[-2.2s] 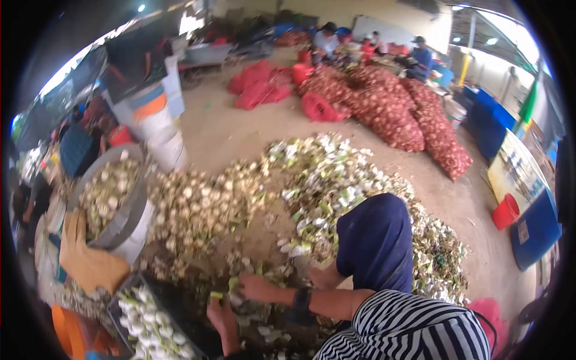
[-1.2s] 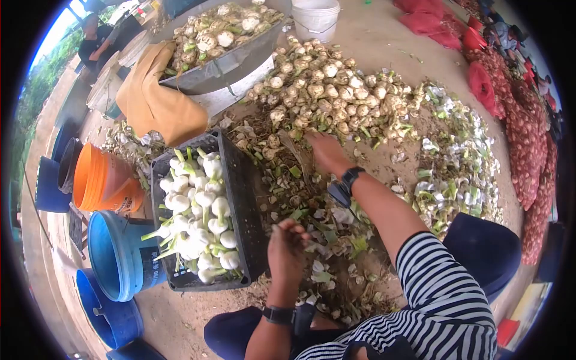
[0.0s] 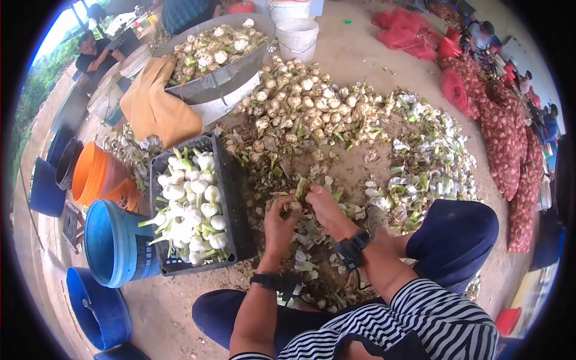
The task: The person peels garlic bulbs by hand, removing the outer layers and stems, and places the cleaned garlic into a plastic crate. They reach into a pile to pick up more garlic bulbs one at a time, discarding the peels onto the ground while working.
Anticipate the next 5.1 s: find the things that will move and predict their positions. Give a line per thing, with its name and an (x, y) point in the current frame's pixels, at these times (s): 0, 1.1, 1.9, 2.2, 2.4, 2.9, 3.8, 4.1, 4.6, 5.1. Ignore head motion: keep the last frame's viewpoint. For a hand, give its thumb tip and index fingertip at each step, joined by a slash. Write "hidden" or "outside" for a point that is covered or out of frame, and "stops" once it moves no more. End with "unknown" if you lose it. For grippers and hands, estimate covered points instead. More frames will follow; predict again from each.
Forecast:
garlic bulb with green stem: (292, 207) (300, 204) (308, 214) (287, 204) (280, 200) hidden hidden hidden hidden hidden
garlic bulb with green stem: hidden hidden hidden hidden hidden hidden (295, 206) (294, 201) (285, 204) (267, 203)
left hand: (296, 211)/(291, 201) (291, 203)/(291, 195) (302, 211)/(299, 207) (277, 201)/(278, 198) (261, 198)/(266, 194) (291, 202)/(296, 201) (296, 207)/(292, 195) (279, 199)/(284, 191) (273, 202)/(272, 201) (252, 200)/(258, 198)
right hand: (305, 197)/(295, 189) (308, 196)/(302, 200) (317, 206)/(318, 197) (328, 199)/(317, 192) (330, 190)/(325, 187) (325, 151)/(328, 148) (304, 200)/(299, 197) (305, 197)/(298, 192) (297, 203)/(297, 198) (298, 209)/(292, 208)

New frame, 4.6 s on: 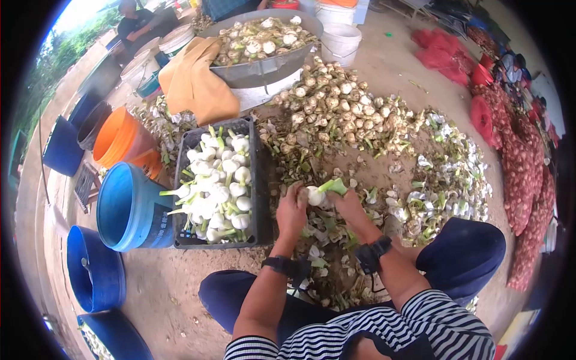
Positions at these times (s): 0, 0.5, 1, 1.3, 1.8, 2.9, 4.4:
garlic bulb with green stem: (315, 195) (298, 191) hidden hidden hidden hidden hidden
garlic bulb with long stem: hidden hidden hidden (303, 136) (307, 199) (316, 192) (323, 191)
left hand: (305, 191)/(304, 190) (284, 185)/(290, 186) (263, 179)/(276, 176) (304, 189)/(310, 190) (313, 204)/(304, 191) (316, 194)/(317, 185) (326, 195)/(318, 184)
right hand: (326, 196)/(326, 192) (328, 201)/(321, 200) (320, 176)/(319, 175) (306, 152)/(304, 152) (314, 191)/(311, 189) (327, 189)/(322, 185) (338, 191)/(338, 189)

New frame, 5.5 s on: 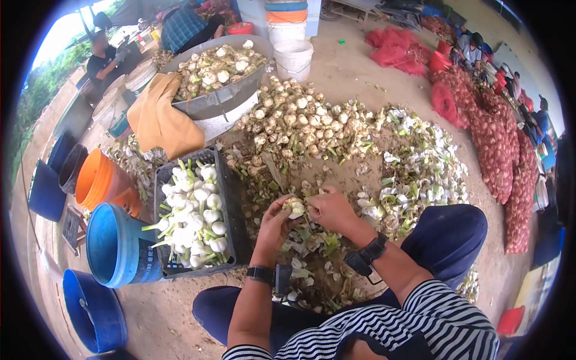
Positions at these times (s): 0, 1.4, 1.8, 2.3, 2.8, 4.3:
garlic bulb with long stem: (293, 208) (306, 218) (306, 218) (312, 225) (304, 223) hidden
left hand: (289, 208)/(292, 197) (298, 211)/(309, 211) (299, 210)/(306, 210) (312, 226)/(314, 221) (308, 227)/(305, 220) (275, 213)/(262, 204)
right hand: (312, 207)/(315, 207) (326, 201)/(321, 192) (323, 216)/(325, 214) (331, 198)/(329, 193) (317, 216)/(320, 216) (281, 194)/(277, 193)

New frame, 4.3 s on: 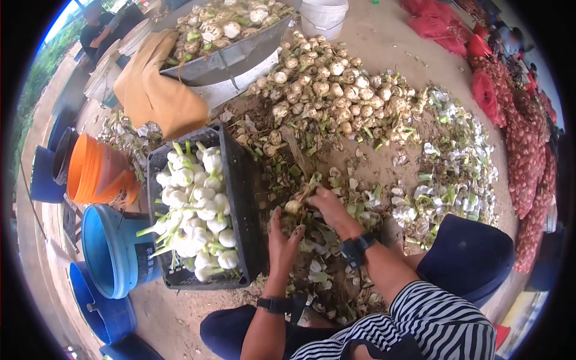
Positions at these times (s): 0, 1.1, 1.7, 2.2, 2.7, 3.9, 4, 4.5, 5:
large garlic bulb with green stem: (294, 206) (321, 215) (321, 213) (312, 210) (321, 220) (308, 229) (316, 234) (199, 238) (186, 271)
left hand: (300, 227)/(283, 212) (324, 245)/(318, 223) (316, 238)/(309, 217) (303, 231)/(306, 222) (314, 244)/(312, 236) (296, 234)/(313, 232) (301, 234)/(319, 234) (182, 261)/(196, 238) (245, 241)/(256, 235)
right hand: (308, 197)/(302, 193) (337, 220)/(329, 210) (343, 226)/(334, 219) (337, 234)/(332, 223) (337, 224)/(340, 216) (326, 208)/(324, 200) (320, 214)/(314, 207) (311, 179)/(310, 174) (274, 143)/(276, 152)

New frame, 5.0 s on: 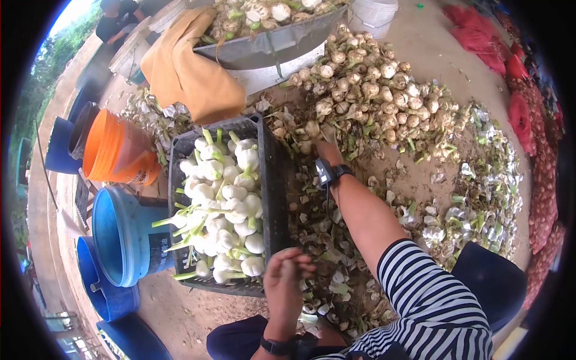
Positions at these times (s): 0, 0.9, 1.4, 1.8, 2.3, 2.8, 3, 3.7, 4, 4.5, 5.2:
garlic bulb with green stem: (312, 130) (338, 246) (345, 257) (339, 257) (351, 261) (321, 234) (285, 218) hidden hidden hidden hidden
garlic bulb with green stem: hidden hidden hidden hidden hidden hidden hidden (346, 109) (346, 195) (344, 246) (338, 252)
left hand: (281, 258)/(292, 251) (334, 263)/(335, 245) (333, 257)/(339, 242) (327, 252)/(331, 254) (338, 254)/(339, 253) (300, 232)/(313, 229) (265, 225)/(284, 215) (351, 239)/(356, 234) (340, 240)/(330, 228) (342, 254)/(340, 239) (327, 256)/(335, 248)
right hand: (313, 142)/(314, 152) (345, 236)/(338, 229) (365, 251)/(353, 243) (357, 258)/(352, 250) (357, 250)/(358, 240) (377, 223)/(373, 206) (364, 225)/(358, 205) (354, 129)/(351, 127) (355, 191)/(355, 188) (353, 240)/(346, 233) (358, 259)/(352, 248)

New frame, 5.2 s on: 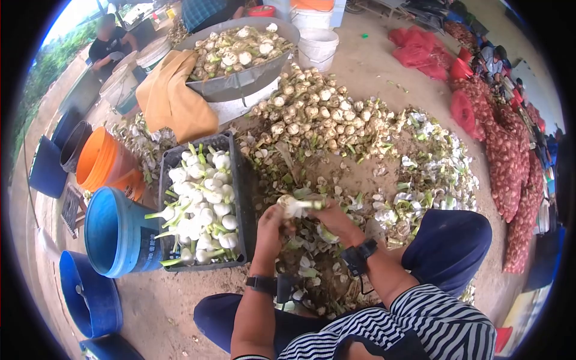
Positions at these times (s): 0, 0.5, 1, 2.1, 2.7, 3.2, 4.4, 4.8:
garlic bulb with green stem: (290, 207) (303, 214) (283, 206) hidden hidden hidden hidden hidden
left hand: (280, 206)/(287, 205) (294, 216)/(291, 207) (268, 204)/(275, 203) (296, 203)/(298, 202) (302, 219)/(297, 204) (286, 204)/(287, 200) (301, 214)/(297, 201) (293, 205)/(300, 201)
right hand: (305, 211)/(300, 205) (310, 210)/(315, 206) (326, 194)/(320, 197) (307, 158)/(305, 157) (304, 208)/(298, 205) (307, 201)/(300, 198) (312, 207)/(310, 200) (307, 225)/(306, 222)

